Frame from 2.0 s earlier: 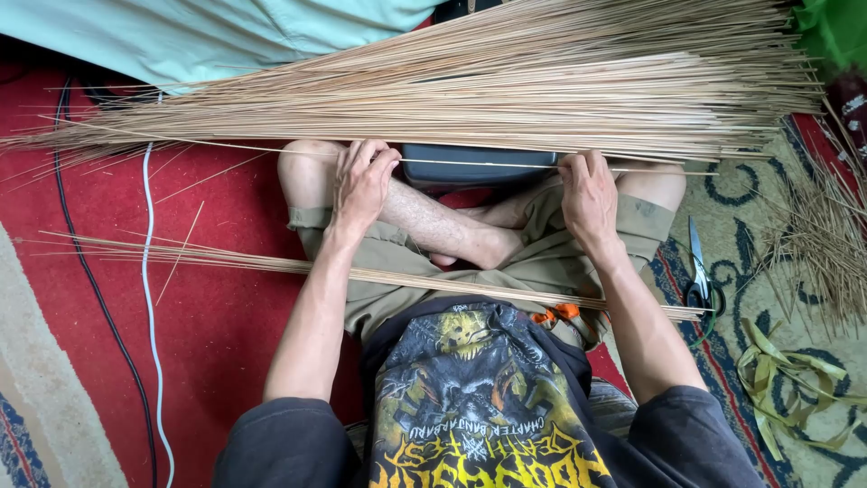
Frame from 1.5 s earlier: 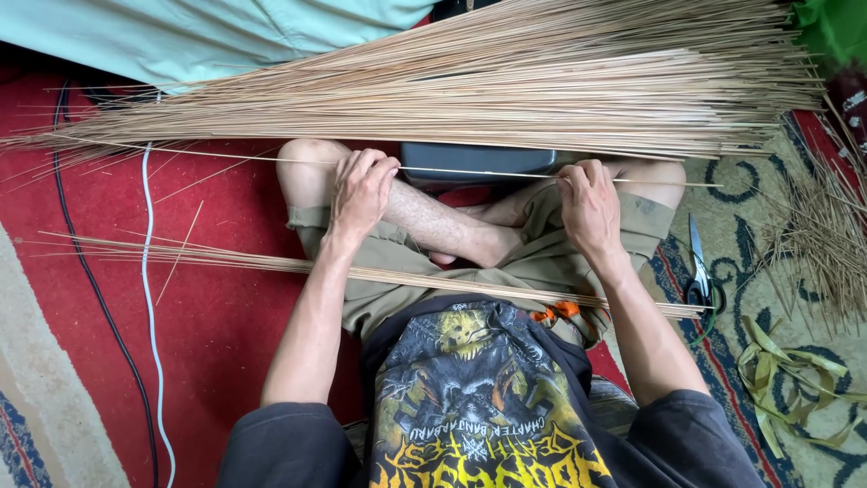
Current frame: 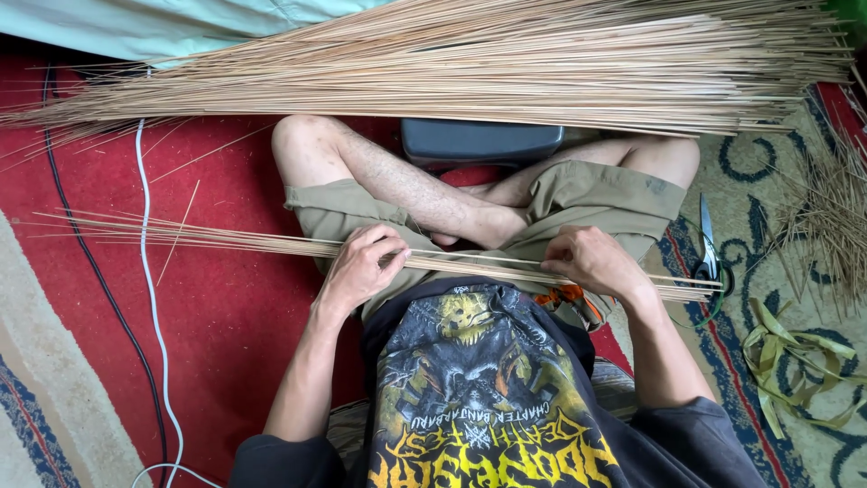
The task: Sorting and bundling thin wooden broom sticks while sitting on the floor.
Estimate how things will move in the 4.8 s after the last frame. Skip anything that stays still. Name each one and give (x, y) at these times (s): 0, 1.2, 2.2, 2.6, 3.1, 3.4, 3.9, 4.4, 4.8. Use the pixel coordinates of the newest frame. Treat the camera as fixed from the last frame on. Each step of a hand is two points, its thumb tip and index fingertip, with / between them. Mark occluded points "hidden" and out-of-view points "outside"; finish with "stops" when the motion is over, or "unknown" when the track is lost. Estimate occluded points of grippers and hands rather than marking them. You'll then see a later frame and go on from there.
left hand: (408, 252)/(407, 252) (415, 257)/(410, 259) (420, 172)/(417, 166) (424, 129)/(422, 123) (433, 109)/(430, 100) (426, 104)/(430, 103) stops
right hand: (545, 267)/(547, 269) (544, 279)/(543, 272) (548, 176)/(555, 164) (545, 143)/(552, 128) (540, 112)/(542, 104) (537, 108)/(539, 105) (535, 108)/(538, 109) (536, 110)/(538, 112) (539, 113)/(542, 116)

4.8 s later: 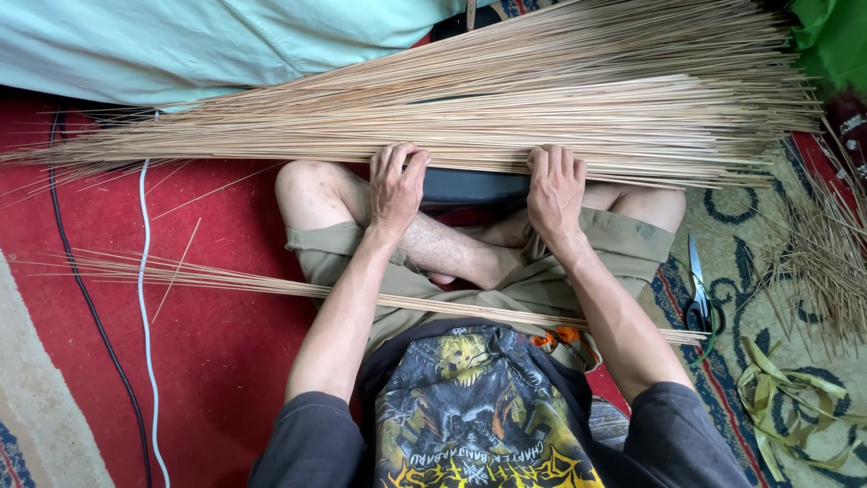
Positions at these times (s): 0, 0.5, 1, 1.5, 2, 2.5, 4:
thin wooden stick: hidden hidden (365, 178) (369, 208) (360, 232) (377, 261) hidden
left hand: (426, 158)/(426, 158) (425, 158)/(423, 153) (429, 178)/(425, 172) (426, 210)/(419, 205) (419, 238)/(416, 233) (419, 268)/(417, 265) (431, 306)/(422, 300)
right hand: (531, 164)/(534, 166) (533, 166)/(532, 165) (538, 181)/(538, 181) (531, 214)/(532, 214) (521, 249)/(529, 246) (521, 286)/(524, 284) (522, 315)/(526, 317)

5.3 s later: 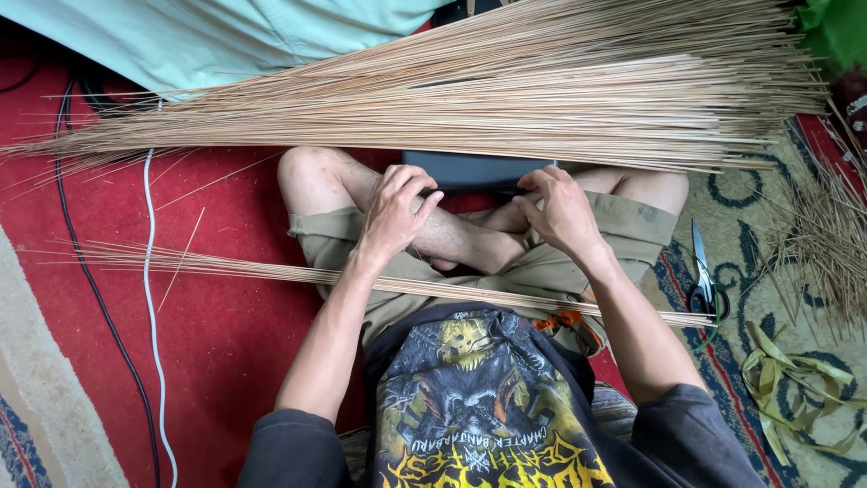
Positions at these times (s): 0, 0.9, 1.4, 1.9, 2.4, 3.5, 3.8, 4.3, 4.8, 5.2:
thin wooden stick: hidden hidden hidden hidden hidden (403, 153) (403, 156) (406, 149) (412, 152) (421, 160)
left hand: (438, 194)/(434, 191) (441, 145)/(435, 128) (444, 145)/(436, 123) (446, 146)/(442, 134) (445, 148)/(451, 138) (414, 155)/(419, 148) (414, 157)/(412, 151) (414, 152)/(409, 146) (416, 156)/(410, 148) (418, 164)/(413, 159)
right hand: (518, 205)/(522, 188) (515, 144)/(521, 122) (515, 143)/(518, 130) (514, 141)/(519, 142) (515, 144)/(517, 142) (515, 153)/(522, 148) (515, 152)/(523, 149) (516, 153)/(523, 152) (517, 157)/(526, 156) (519, 170)/(531, 168)

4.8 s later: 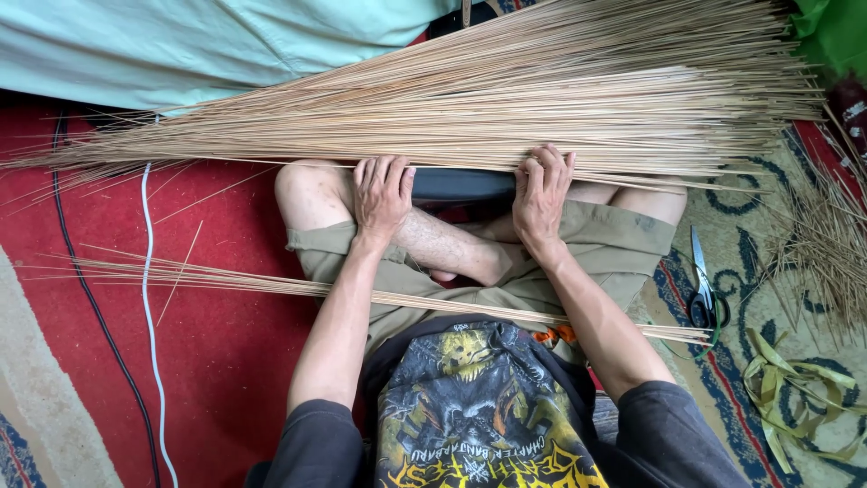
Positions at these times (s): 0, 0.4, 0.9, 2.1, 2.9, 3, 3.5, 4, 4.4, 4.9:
thin wooden stick: (409, 165) (418, 173) (420, 173) (428, 202) (424, 265) (424, 269) (418, 288) (418, 291) hidden hidden
left hand: (413, 169)/(407, 161) (415, 177)/(410, 172) (414, 176)/(404, 171) (402, 204)/(397, 199) (424, 267)/(420, 263) (422, 271)/(420, 267) (419, 290)/(421, 286) stops
right hand: (514, 170)/(523, 168) (517, 182)/(528, 180) (555, 184)/(585, 191) (573, 204)/(594, 225) (559, 268)/(558, 265) (558, 273)/(556, 274) (553, 304)/(555, 301) (547, 311)/(553, 310) stops

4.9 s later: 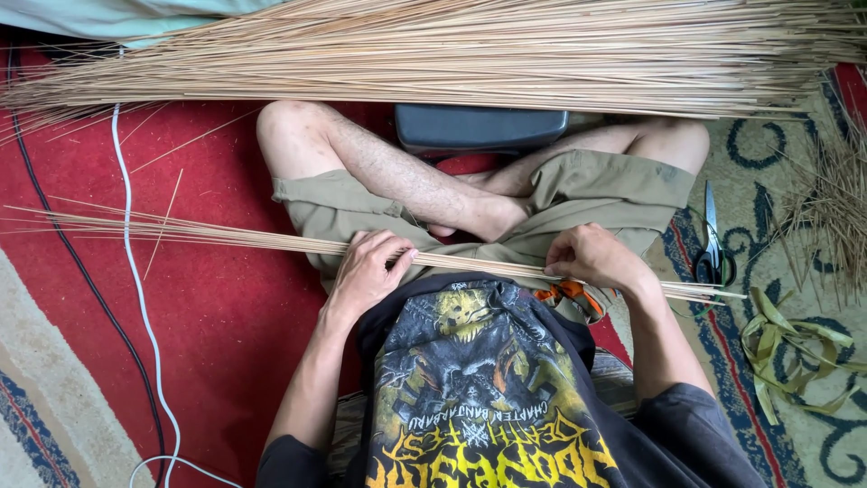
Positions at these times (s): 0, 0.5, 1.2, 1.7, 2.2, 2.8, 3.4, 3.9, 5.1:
thin wooden stick: hidden hidden hidden hidden hidden hidden hidden (374, 109) (360, 121)
left hand: (416, 252)/(413, 250) (413, 211)/(409, 209) (401, 101)/(397, 102) (404, 96)/(399, 91) (404, 100)/(400, 92) (401, 99)/(401, 91) (399, 104)/(401, 95) (394, 107)/(399, 99) (392, 123)/(397, 117)
right hand: (548, 276)/(552, 275) (550, 211)/(553, 198) (570, 114)/(578, 101) (576, 104)/(582, 98) (574, 104)/(579, 103) (580, 106)/(584, 102) (578, 106)/(586, 103) (578, 109)/(584, 107) (586, 126)/(589, 128)

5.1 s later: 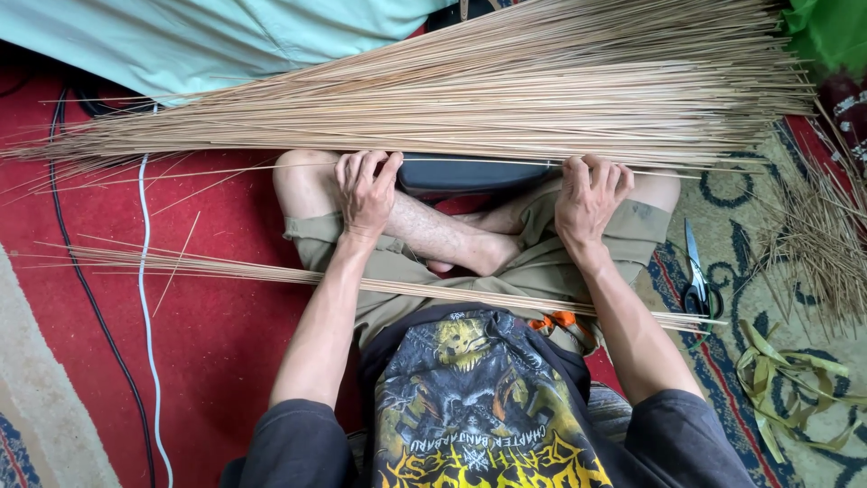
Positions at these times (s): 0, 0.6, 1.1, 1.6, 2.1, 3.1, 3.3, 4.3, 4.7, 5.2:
thin wooden stick: (366, 161) (357, 206) (373, 244) (379, 266) hidden hidden hidden hidden hidden hidden
left hand: (394, 164)/(399, 158) (392, 206)/(392, 202) (396, 246)/(396, 244) (405, 272)/(407, 271) (409, 280)/(412, 279) (416, 276)/(418, 272) (421, 263)/(423, 260) (423, 172)/(421, 165) (420, 156)/(416, 144) (407, 151)/(405, 140)
right hand: (566, 164)/(569, 166) (555, 216)/(560, 215) (559, 264)/(561, 263) (544, 288)/(550, 292) (542, 298)/(544, 301) (532, 299)/(532, 284) (525, 280)/(532, 260) (532, 175)/(540, 165) (534, 161)/(542, 151) (537, 153)/(536, 149)

